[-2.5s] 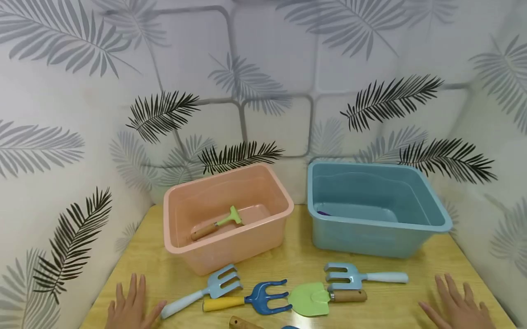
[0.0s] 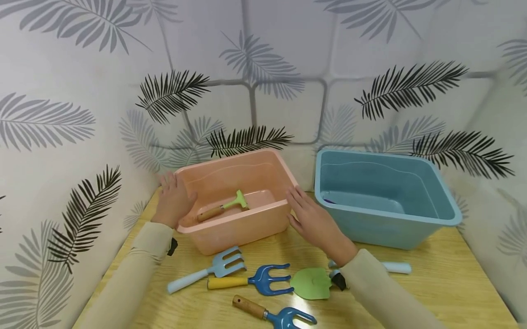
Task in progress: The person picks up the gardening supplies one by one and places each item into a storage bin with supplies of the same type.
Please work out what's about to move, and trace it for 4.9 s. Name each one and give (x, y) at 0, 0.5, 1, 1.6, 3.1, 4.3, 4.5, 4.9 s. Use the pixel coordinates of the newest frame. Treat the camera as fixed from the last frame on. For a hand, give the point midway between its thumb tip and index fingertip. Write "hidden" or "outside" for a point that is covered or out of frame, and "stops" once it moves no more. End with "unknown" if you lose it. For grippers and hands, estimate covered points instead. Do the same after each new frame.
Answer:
pink plastic bin: (236, 201) (237, 200) (239, 201) (244, 200) stops
left hand: (194, 181) (194, 181) (197, 180) (205, 174) (209, 174) (284, 197) (312, 203) (323, 202)
right hand: (287, 202) (286, 199) (288, 204) (291, 215) (291, 228) (417, 182) (428, 183) (426, 183)

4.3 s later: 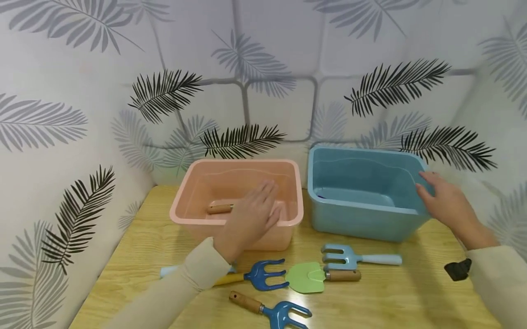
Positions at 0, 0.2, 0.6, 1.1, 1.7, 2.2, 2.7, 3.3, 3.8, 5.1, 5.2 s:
blue plastic bin: (373, 193) (372, 193) (371, 192) (368, 194) (365, 198) (364, 200) (364, 201) (368, 200) stops
left hand: (277, 194) (305, 199) (316, 198) (314, 199) (312, 208) (314, 214) (312, 215) (284, 203) (196, 183) (198, 175) (198, 174)
right hand: (405, 176) (416, 177) (415, 178) (412, 179) (410, 185) (409, 187) (408, 187) (422, 185) (397, 219) (327, 275) (325, 276)

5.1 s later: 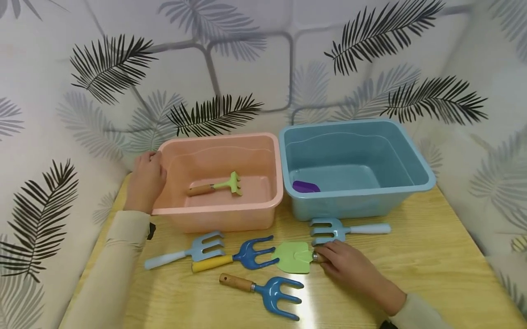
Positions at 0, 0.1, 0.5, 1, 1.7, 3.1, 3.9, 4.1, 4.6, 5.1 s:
green trowel with wooden handle: (308, 257) (308, 258) (308, 258) (310, 258) (329, 249) (375, 139) (328, 151) (326, 156) (324, 168) (326, 168)
right hand: (315, 248) (312, 249) (309, 250) (312, 248) (328, 243) (372, 145) (328, 149) (327, 155) (324, 165) (327, 164)

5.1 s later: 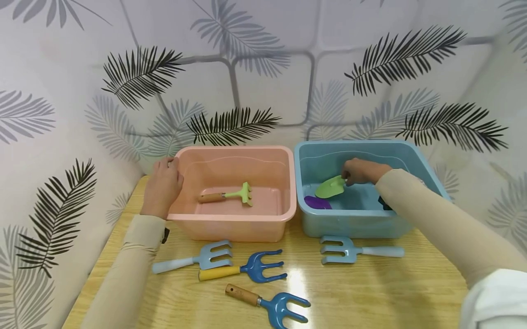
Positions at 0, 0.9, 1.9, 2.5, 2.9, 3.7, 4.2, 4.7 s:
left hand: (186, 165) (186, 166) (187, 166) (187, 166) (187, 166) (185, 163) (147, 203) (188, 253)
right hand: (339, 180) (332, 178) (369, 143) (400, 149) (399, 158) stops

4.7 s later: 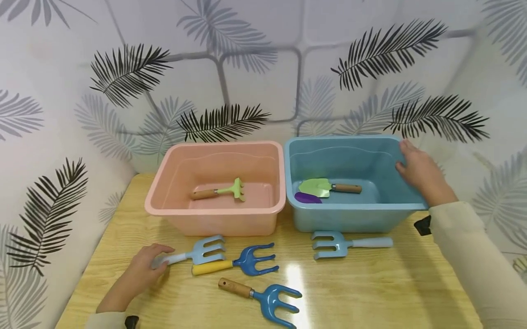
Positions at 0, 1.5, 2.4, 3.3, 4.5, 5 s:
light blue garden fork: (189, 255) (184, 255) (194, 196) (206, 148) (236, 169) (239, 183)
left hand: (181, 249) (192, 252) (208, 197) (218, 148) (239, 173) (245, 187)

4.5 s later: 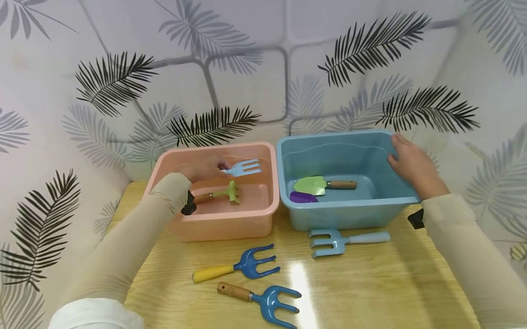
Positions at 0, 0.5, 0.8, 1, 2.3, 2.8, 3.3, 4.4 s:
light blue garden fork: (228, 172) (233, 186) (233, 192) (233, 194) (225, 207) stops
left hand: (232, 175) (239, 189) (238, 191) (238, 192) (233, 152) (225, 201) (227, 246) (238, 260)

